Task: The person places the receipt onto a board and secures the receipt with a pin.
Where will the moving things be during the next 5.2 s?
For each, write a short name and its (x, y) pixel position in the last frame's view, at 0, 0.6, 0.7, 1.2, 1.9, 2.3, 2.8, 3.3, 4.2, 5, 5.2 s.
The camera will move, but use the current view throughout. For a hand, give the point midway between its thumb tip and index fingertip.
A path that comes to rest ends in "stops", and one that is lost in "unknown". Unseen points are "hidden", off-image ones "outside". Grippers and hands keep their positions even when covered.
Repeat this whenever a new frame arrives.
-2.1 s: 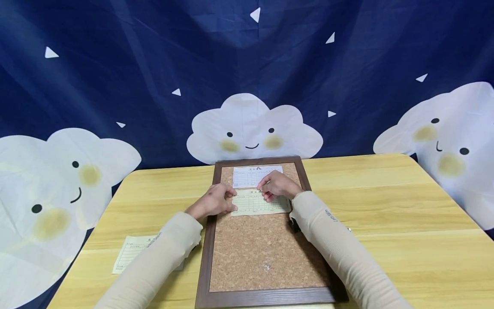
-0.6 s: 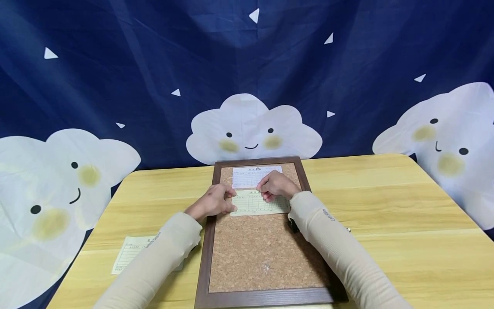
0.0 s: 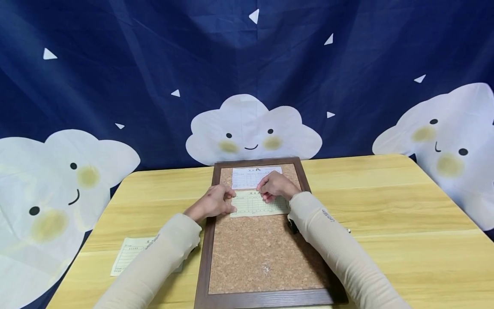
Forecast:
left hand: (233, 205) (234, 205) (234, 205) (234, 205) (234, 205) (234, 205) (230, 202) (227, 201) (210, 205) (199, 213) (196, 215)
right hand: (258, 192) (258, 193) (258, 192) (258, 193) (259, 192) (261, 191) (260, 193) (253, 197) (254, 206) (268, 209) (271, 208)

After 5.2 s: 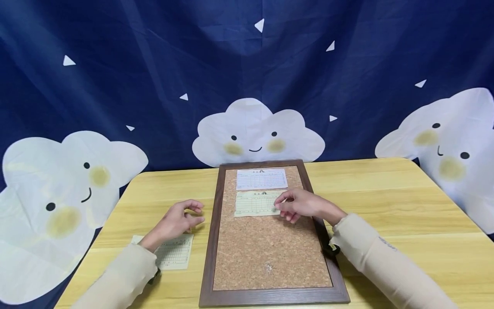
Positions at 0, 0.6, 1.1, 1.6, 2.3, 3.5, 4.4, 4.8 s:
pale yellow paper receipt: (163, 253) (163, 253) (163, 253) (163, 253) (163, 253) (163, 253) (160, 248) (164, 243)
left hand: (202, 213) (192, 220) (181, 224) (169, 228) (152, 234) (135, 243) (135, 238) (134, 239)
right hand: (275, 208) (279, 215) (288, 219) (300, 221) (310, 224) (316, 232) stops

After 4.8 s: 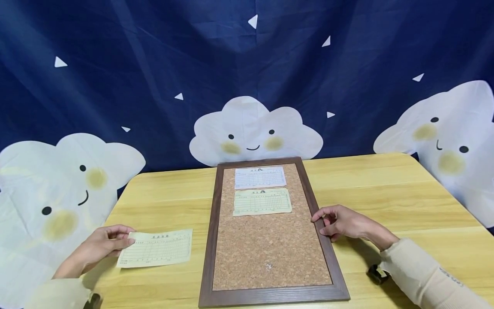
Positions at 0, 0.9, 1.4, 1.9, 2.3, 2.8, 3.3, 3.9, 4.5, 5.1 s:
pale yellow paper receipt: (156, 248) (158, 238) (165, 232) (170, 227) (176, 225) (179, 224) (181, 223) (183, 222) stops
left hand: (132, 241) (132, 231) (138, 226) (143, 222) (147, 219) (150, 218) (153, 218) (155, 217) stops
right hand: (315, 229) (316, 230) (316, 227) (310, 219) (304, 217) (290, 217) (277, 213) (261, 215) (252, 216) (243, 217)

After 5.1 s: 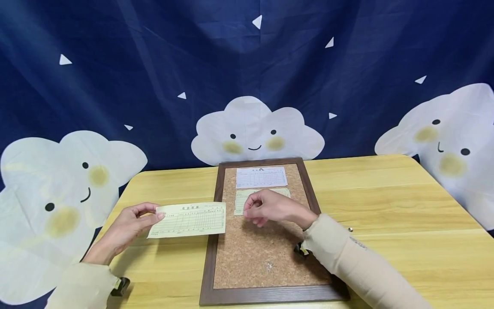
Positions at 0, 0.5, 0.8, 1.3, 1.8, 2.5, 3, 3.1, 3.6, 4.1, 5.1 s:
pale yellow paper receipt: (188, 220) (190, 220) (191, 219) (193, 219) (194, 219) (199, 217) (202, 217) (203, 217) (207, 217) (214, 216) (227, 214)
left hand: (160, 214) (162, 215) (162, 214) (164, 214) (166, 213) (170, 213) (172, 214) (173, 213) (178, 214) (183, 212) (195, 210)
right hand: (244, 216) (235, 219) (232, 218) (228, 218) (227, 219) (233, 217) (235, 218) (236, 217) (241, 217) (247, 217) (260, 215)

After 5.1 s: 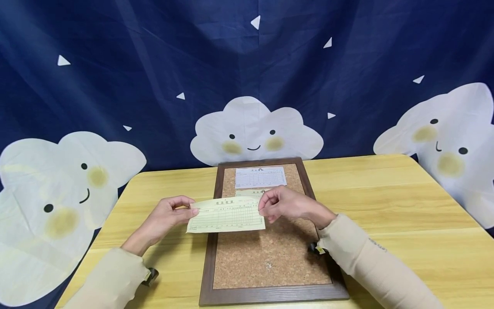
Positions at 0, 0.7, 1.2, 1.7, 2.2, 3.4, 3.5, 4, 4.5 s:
pale yellow paper receipt: (226, 215) (233, 214) (241, 213) (250, 213) (259, 213) (265, 219) (265, 220) (266, 223) (266, 227)
left hand: (195, 211) (201, 211) (209, 211) (219, 209) (226, 209) (232, 213) (232, 213) (233, 216) (234, 220)
right hand: (259, 215) (267, 215) (275, 214) (285, 213) (293, 213) (298, 219) (298, 220) (297, 224) (297, 227)

